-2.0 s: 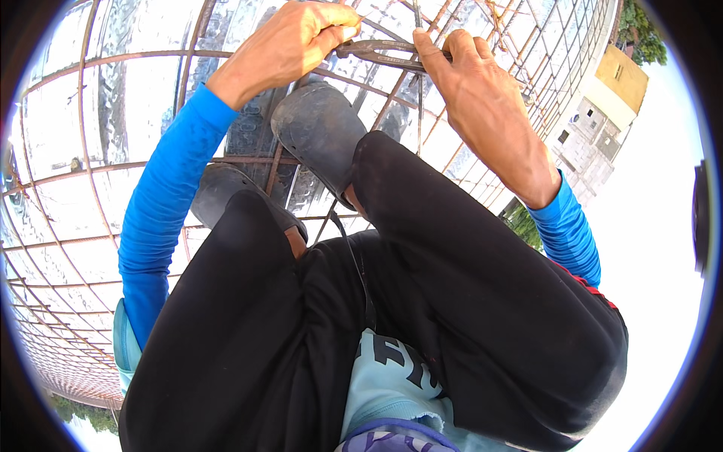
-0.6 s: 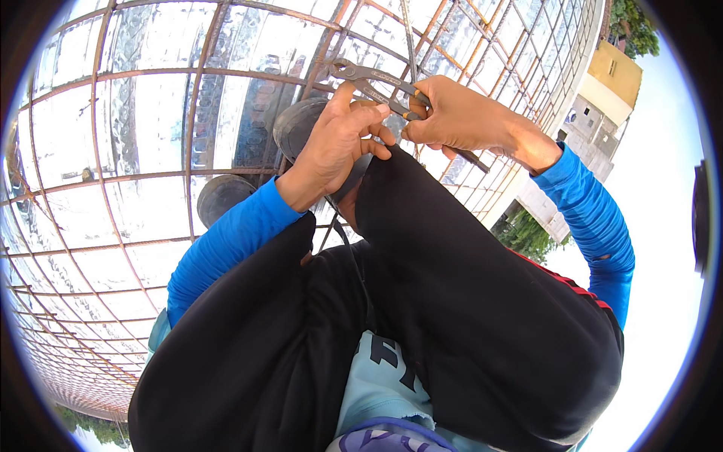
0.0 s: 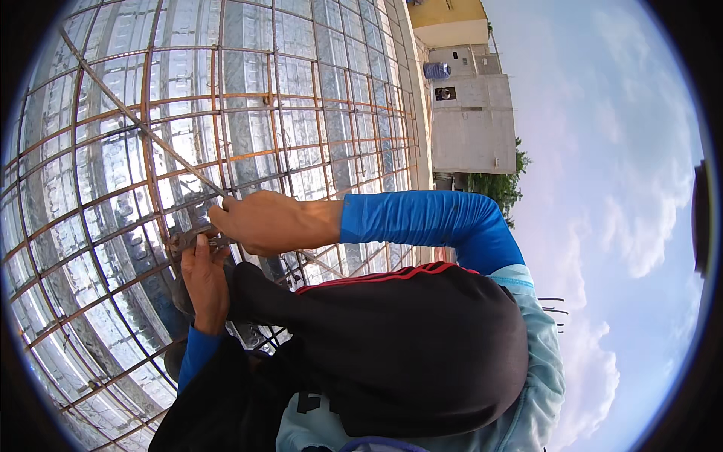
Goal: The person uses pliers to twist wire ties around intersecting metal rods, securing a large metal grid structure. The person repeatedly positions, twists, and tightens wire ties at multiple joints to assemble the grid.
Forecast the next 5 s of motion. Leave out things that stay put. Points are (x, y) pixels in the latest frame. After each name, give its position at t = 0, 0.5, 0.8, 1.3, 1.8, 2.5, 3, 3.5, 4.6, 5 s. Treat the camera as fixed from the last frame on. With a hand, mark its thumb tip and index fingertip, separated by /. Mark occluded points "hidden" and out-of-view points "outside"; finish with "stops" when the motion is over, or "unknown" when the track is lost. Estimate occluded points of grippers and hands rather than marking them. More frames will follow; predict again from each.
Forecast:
rusty metal pliers: (206, 234) (190, 211) (193, 208) (183, 211) (181, 205) (214, 222) (220, 221) (207, 211) (201, 192) (212, 219)
thin tie wire with tangled end: (265, 242) (270, 223) (269, 218) (280, 207) (284, 192) (289, 228) (296, 234) (297, 218) (277, 190) (285, 224)
left hand: (196, 240)/(207, 233) (185, 223)/(195, 214) (195, 223)/(201, 216) (225, 205)/(234, 197) (246, 185)/(258, 179) (258, 232)/(269, 232) (271, 234)/(283, 239) (276, 223)/(289, 226) (256, 197)/(279, 205) (259, 219)/(281, 227)
right hand: (245, 238)/(228, 214) (220, 183)/(213, 172) (219, 178)/(210, 171) (210, 190)/(209, 179) (198, 177)/(198, 171) (217, 236)/(256, 227) (224, 229)/(260, 224) (250, 184)/(208, 178) (221, 152)/(210, 149) (237, 221)/(260, 223)

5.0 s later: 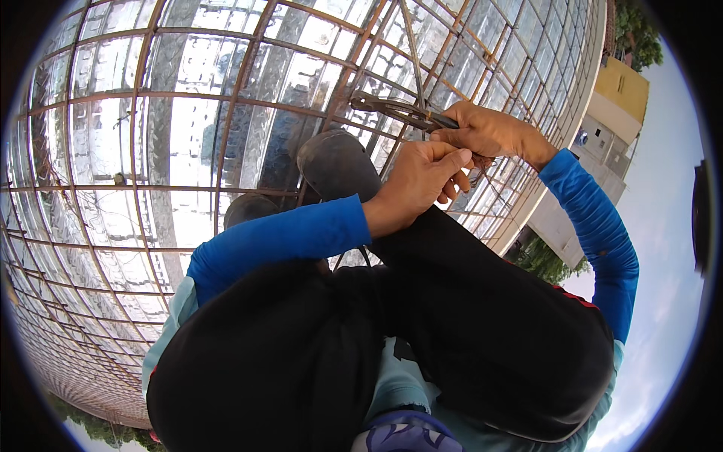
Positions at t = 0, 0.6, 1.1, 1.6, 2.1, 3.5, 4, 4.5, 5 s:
rusty metal pliers: (409, 114) (399, 114) (398, 107) (432, 114) (426, 116) (424, 92) (420, 113) (422, 110) (421, 98)
thin tie wire with tangled end: (480, 172) (433, 162) (455, 163) (471, 177) (480, 108) hidden hidden hidden hidden
left hand: (466, 151)/(469, 170) (376, 117)/(336, 134) (358, 74)/(377, 86) (390, 84)/(416, 104) (398, 85)/(410, 93) (413, 66)/(428, 81) (410, 81)/(413, 89) (406, 74)/(414, 86) (400, 70)/(418, 92)
right hand: (435, 134)/(448, 152) (407, 140)/(415, 146) (420, 127)/(432, 140) (469, 160)/(478, 115) (485, 104)/(482, 85) (448, 114)/(446, 116) (446, 126)/(440, 127) (444, 119)/(449, 128) (459, 117)/(456, 90)

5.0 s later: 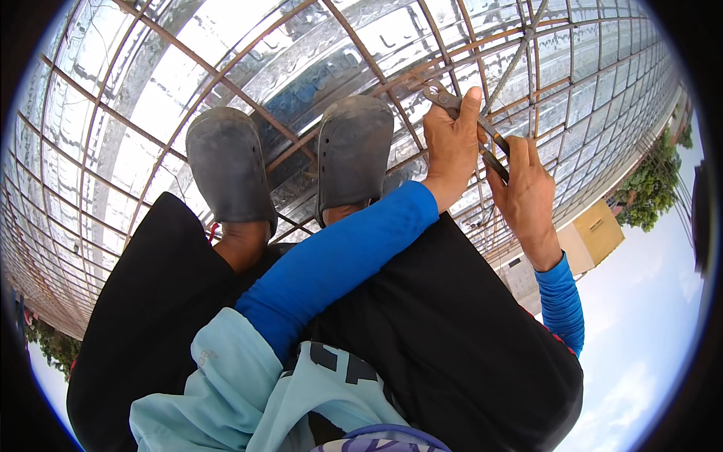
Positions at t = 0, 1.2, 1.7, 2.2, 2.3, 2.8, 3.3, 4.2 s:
rusty metal pliers: (472, 127) (466, 132) (468, 153) (458, 146) (461, 146) (470, 157) (467, 134) (473, 129)
thin tie wire with tangled end: hidden (505, 232) (464, 214) (449, 180) (449, 180) (437, 136) (444, 143) (467, 196)
left hand: (478, 89)/(474, 120) (465, 126)/(454, 145) (443, 139)/(438, 149) (436, 142)/(429, 155) (434, 142)/(428, 155) (436, 130)/(430, 143) (440, 133)/(434, 145) (463, 155)/(458, 170)
right hand: (491, 166)/(507, 141) (484, 155)/(484, 189) (480, 174)/(468, 182) (470, 177)/(459, 173) (471, 177)/(461, 168) (483, 177)/(465, 182) (477, 155)/(454, 160) (486, 161)/(484, 125)

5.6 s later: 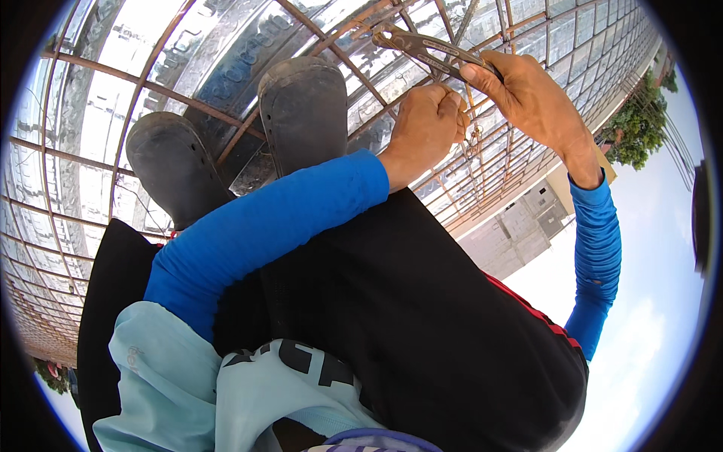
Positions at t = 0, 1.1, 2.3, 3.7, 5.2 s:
rusty metal pliers: (438, 55) (440, 60) (441, 55) (440, 93) (434, 74)
thin tie wire with tangled end: (471, 133) (527, 183) (518, 159) (507, 142) (464, 188)
left hand: (456, 94)/(462, 112) (518, 133)/(517, 164) (433, 45)/(464, 74) (415, 41)/(438, 58) (392, 44)/(416, 58)
right hand: (462, 75)/(488, 91) (455, 94)/(484, 87) (486, 86)/(484, 71) (488, 126)/(472, 125) (449, 114)/(460, 109)

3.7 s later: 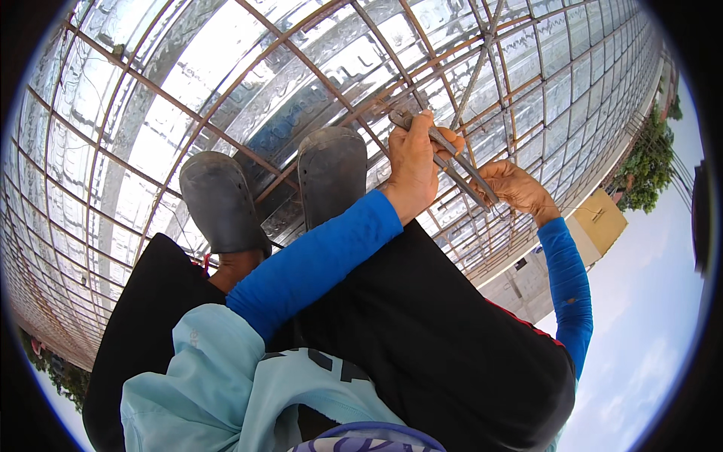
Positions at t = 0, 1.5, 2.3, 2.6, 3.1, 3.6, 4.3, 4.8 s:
rusty metal pliers: (443, 154) (439, 138) (438, 160) (465, 142) (473, 159) (461, 143) (461, 82) (464, 87)
thin tie wire with tangled end: (503, 194) (462, 235) (527, 161) (546, 149) (541, 129) (537, 20) (536, 49) (587, 124)
left hand: (424, 109)/(442, 124) (405, 112)/(424, 124) (433, 129)/(432, 144) (465, 117)/(470, 132) (466, 108)/(472, 111) (430, 35)/(440, 26) (453, 28)/(454, 47) (537, 77)/(519, 88)
right hand: (486, 181)/(473, 181) (449, 172)/(461, 167) (457, 167)/(469, 206) (480, 170)/(488, 192) (488, 186)/(493, 182) (468, 169)/(466, 148) (459, 100)/(473, 103) (564, 152)/(603, 152)

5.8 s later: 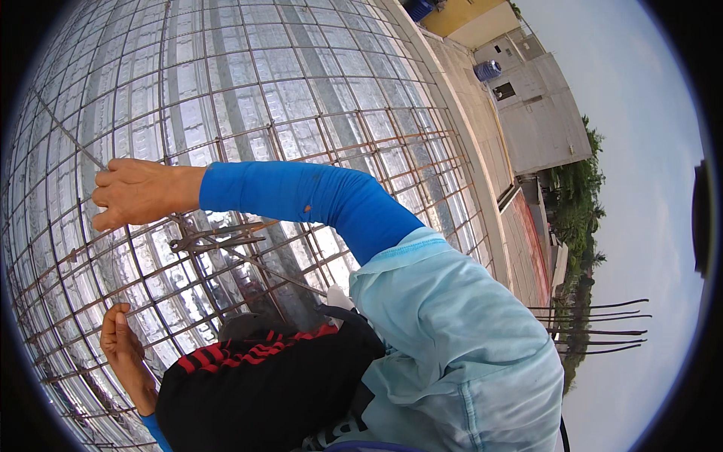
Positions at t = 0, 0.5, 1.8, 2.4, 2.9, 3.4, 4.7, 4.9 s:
thin tie wire with tangled end: (116, 254) (85, 242) (236, 280) (223, 294) (249, 302) (245, 305) (201, 299) (206, 304)
left hand: (115, 314)/(121, 309) (80, 305)/(88, 308) (228, 314)/(225, 310) (213, 318)/(208, 310) (202, 311)/(198, 304) (193, 324)/(190, 319) (164, 333)/(163, 326) (155, 329)/(155, 323)
right hand: (116, 220)/(109, 224) (99, 183)/(67, 222) (262, 265)/(242, 268) (227, 290)/(204, 279) (226, 288)/(209, 288) (229, 292)/(216, 297) (193, 301)/(194, 300) (199, 301)/(198, 305)

